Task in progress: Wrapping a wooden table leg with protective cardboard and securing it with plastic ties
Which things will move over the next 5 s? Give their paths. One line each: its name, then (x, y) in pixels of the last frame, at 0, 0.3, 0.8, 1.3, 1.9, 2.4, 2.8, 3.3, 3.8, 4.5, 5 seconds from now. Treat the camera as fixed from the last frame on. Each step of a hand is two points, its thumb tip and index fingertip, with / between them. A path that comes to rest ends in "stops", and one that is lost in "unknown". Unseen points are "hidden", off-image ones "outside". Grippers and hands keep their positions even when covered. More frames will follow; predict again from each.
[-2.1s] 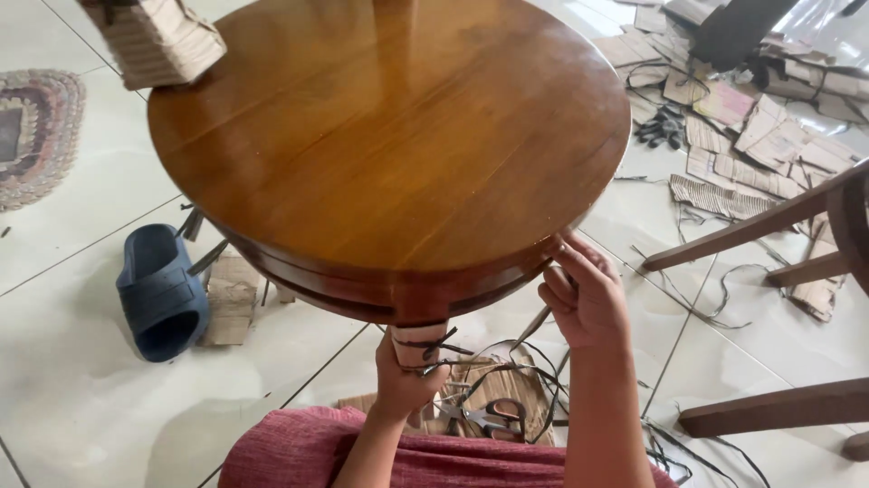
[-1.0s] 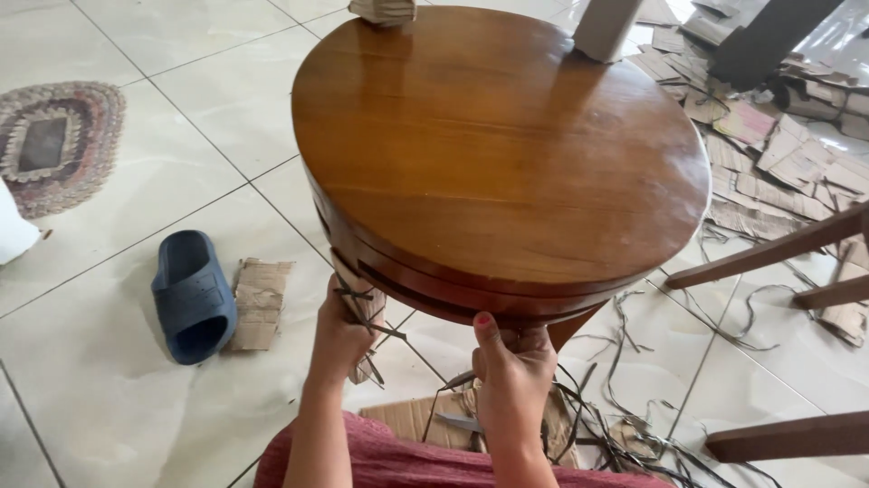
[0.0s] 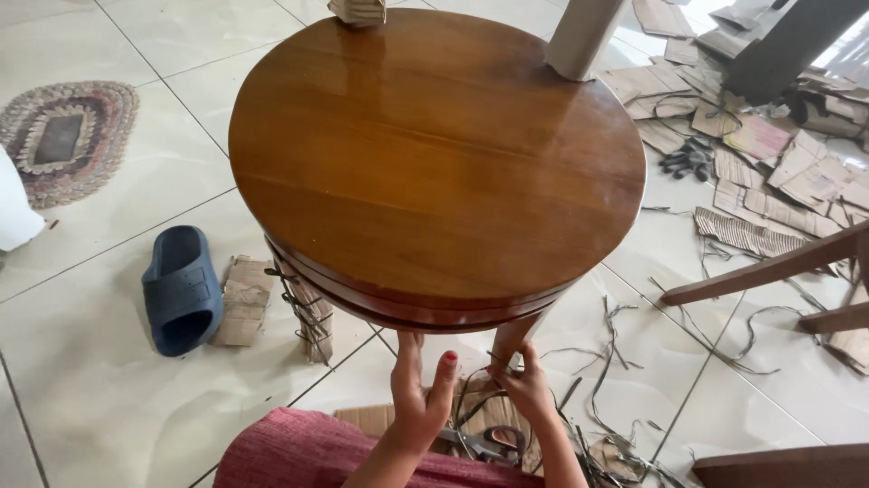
round wooden table: (434, 169) (430, 170) (435, 134) (418, 145) (387, 156) (376, 165) (393, 162) (406, 165) (405, 172) (560, 284) (560, 284)
left hand: (454, 356)/(409, 302) (433, 351)/(430, 375) (420, 285)/(417, 252) (391, 282)/(381, 256) (298, 301)/(307, 276) (281, 304)/(291, 282) (307, 308)/(318, 286) (319, 312)/(326, 284) (302, 303)/(310, 277) (415, 461)/(430, 475) outside
right hand: (491, 370)/(510, 339) (491, 363)/(506, 352) (499, 353)/(510, 337) (473, 372)/(486, 350) (418, 395)/(443, 363) (405, 395)/(431, 357) (428, 398)/(453, 367) (434, 407)/(463, 385) (417, 400)/(451, 383) (560, 453)/(569, 440) (535, 480)/(540, 458)

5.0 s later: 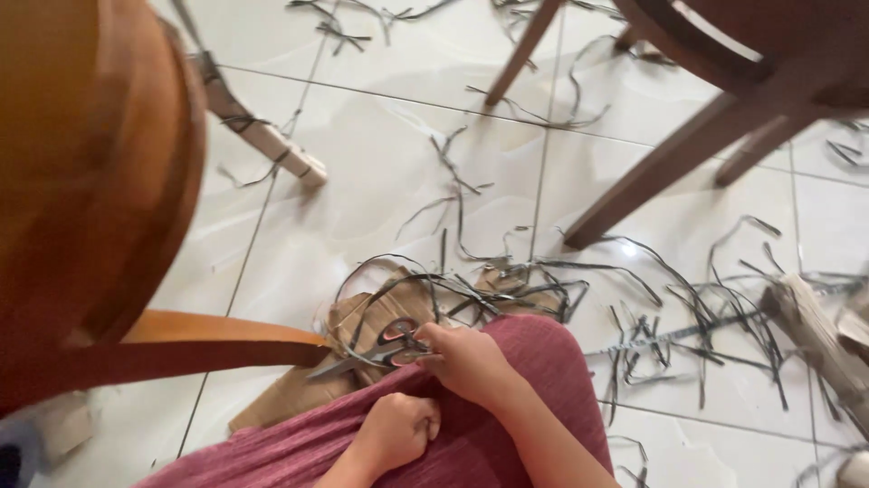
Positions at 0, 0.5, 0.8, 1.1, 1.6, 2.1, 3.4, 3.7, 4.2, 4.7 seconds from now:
long folded cardboard strip: hidden outside outside outside outside outside (730, 404) (708, 425) (692, 420) (708, 406)
rolled corrugated cardboard strip: hidden (828, 358) (828, 358) (828, 358) (828, 358) (828, 358) (679, 413) (661, 437) stops
flat corrugated cardboard piece: hidden outside outside outside outside outside (706, 300) (674, 321) stops
left hand: (421, 428)/(432, 436) (566, 448)/(575, 457) (602, 437)/(606, 439) (642, 446)/(662, 443) (749, 432)/(753, 378) (733, 414)/(740, 389) (617, 455)/(625, 464) (596, 353)/(592, 338) (646, 374)/(656, 371) (628, 397)/(644, 393)
right hand: (423, 362)/(421, 339) (580, 408)/(580, 394) (613, 406)/(614, 399) (626, 416)/(624, 408) (707, 443)/(728, 431) (801, 385)/(818, 371) (608, 375)/(625, 370) (584, 401)/(603, 390) (618, 426)/(633, 396) (690, 410)/(691, 397)

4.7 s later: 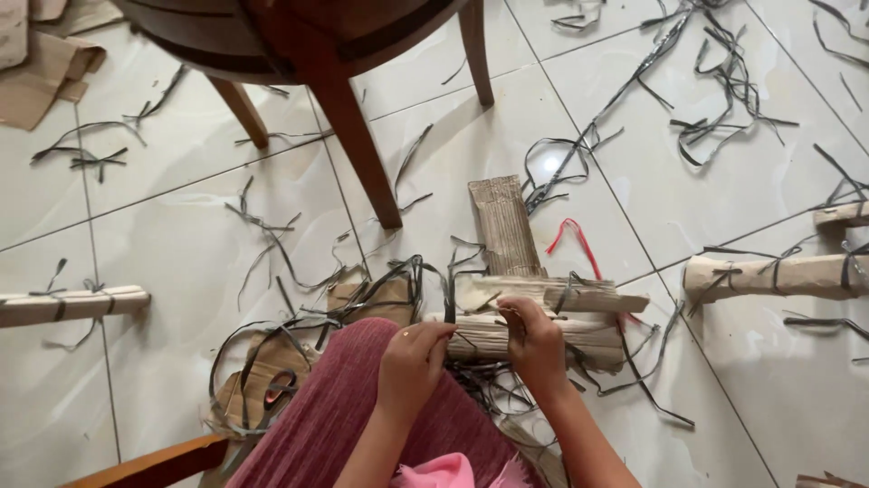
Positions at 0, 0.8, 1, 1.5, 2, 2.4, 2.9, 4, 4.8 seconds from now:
long folded cardboard strip: (550, 294) (172, 470) (213, 442) (189, 400) (189, 400) (189, 400) (204, 401) outside outside
black plastic tie: hidden hidden hidden (437, 275) (452, 276) (216, 329) (252, 389) hidden hidden
left hand: (442, 337)/(452, 327) outside outside (357, 470)/(367, 457) (399, 423)/(416, 421) outside/(207, 479) (225, 475)/(236, 474) outside outside
right hand: (510, 314)/(500, 305) outside (166, 486)/(131, 443) (433, 351)/(433, 345) (442, 317)/(445, 316) (241, 360)/(244, 353) (269, 415)/(278, 393) (234, 476)/(214, 481) (298, 450)/(305, 432)

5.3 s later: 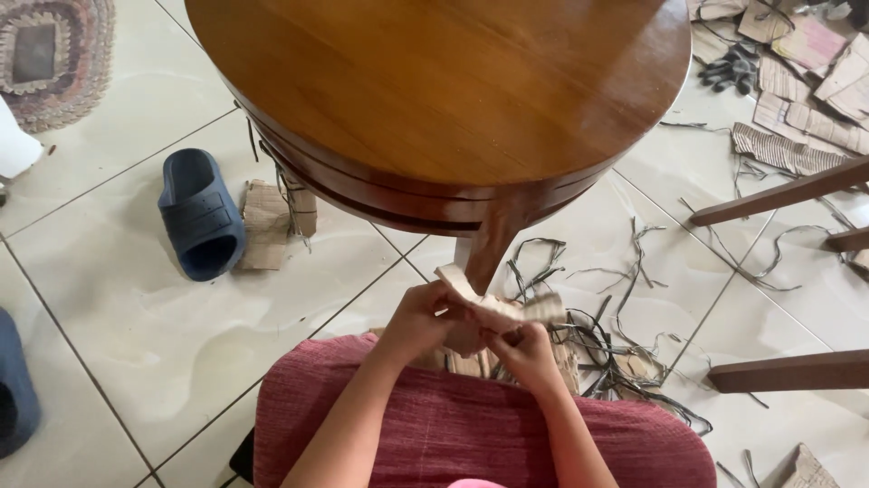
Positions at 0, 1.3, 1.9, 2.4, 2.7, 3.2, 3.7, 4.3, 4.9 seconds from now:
long folded cardboard strip: (486, 309) (473, 289) (476, 281) (476, 281) (472, 283) (476, 272) (474, 269) (450, 277) (468, 269)
black plastic tie: hidden (531, 320) (503, 351) (552, 331) (572, 267) (531, 240) (501, 243) (469, 245) (467, 276)
left hand: (464, 319)/(466, 306) (503, 358)/(491, 367) (498, 359)/(494, 361) (487, 325)/(489, 326) (473, 300)/(462, 285) (469, 266)/(459, 261) (466, 254)/(470, 247) (441, 239)/(437, 228) (467, 271)/(469, 270)
right hand: (476, 335)/(496, 358) (619, 348)/(542, 301) (503, 366)/(497, 363) (564, 358)/(573, 387) (573, 300)/(577, 294) (515, 257)/(500, 243) (460, 255)/(485, 235) (467, 247)/(493, 232) (487, 263)/(539, 233)

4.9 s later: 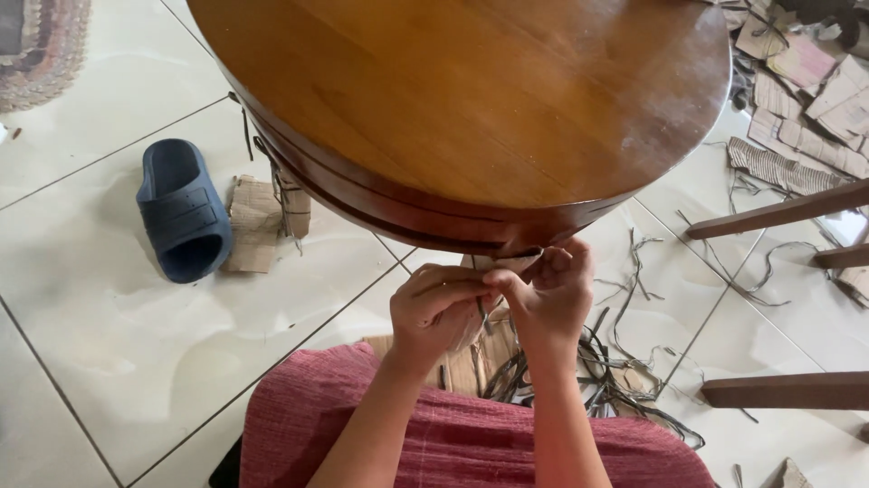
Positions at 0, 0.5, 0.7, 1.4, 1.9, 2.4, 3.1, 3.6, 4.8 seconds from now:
black plastic tie: (482, 291) (520, 291) (513, 297) (501, 285) (494, 282) (492, 289) (503, 276) (496, 277) (488, 271)
left hand: (486, 288)/(487, 287) (512, 300)/(506, 293) (493, 306)/(516, 294) (505, 290)/(496, 278) (473, 274)/(469, 277) (494, 301)/(490, 291) (487, 277)/(484, 274) (490, 292)/(496, 277) (483, 289)/(460, 269)
right hand: (502, 278)/(556, 248) (518, 324)/(533, 309) (487, 330)/(495, 319) (531, 300)/(503, 294) (524, 295)/(508, 287) (515, 301)/(501, 290) (521, 303)/(528, 305) (493, 300)/(500, 290) (506, 281)/(494, 291)

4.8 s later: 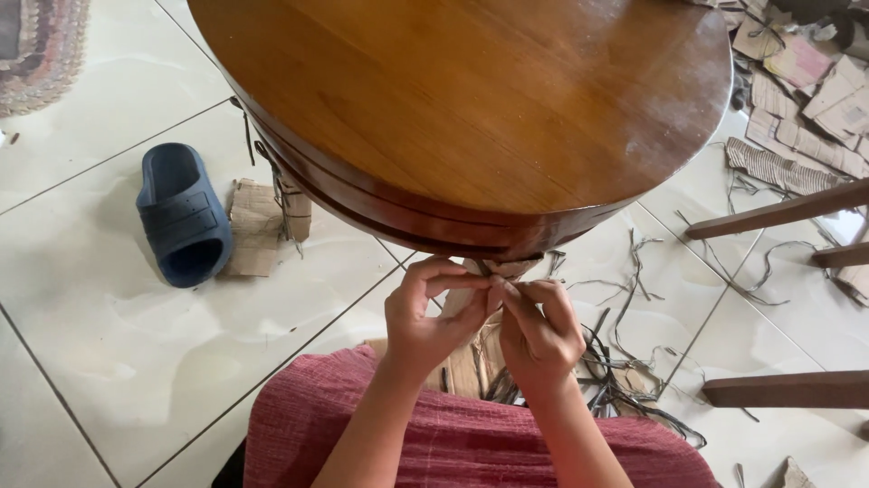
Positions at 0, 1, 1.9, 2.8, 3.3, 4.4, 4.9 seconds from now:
black plastic tie: hidden hidden (542, 330) (538, 307) (540, 299) (506, 309) (514, 316)
left hand: (486, 291)/(463, 272) (484, 296)/(448, 263) (465, 357)/(458, 352) (535, 396)/(494, 381) (479, 357)/(463, 356) (476, 331)/(473, 328) (481, 326)/(491, 312)
right hand: (510, 284)/(497, 294) (498, 307)/(491, 292) (558, 366)/(558, 348) (525, 333)/(524, 318) (541, 310)/(544, 301) (509, 325)/(510, 318) (478, 347)/(475, 331)

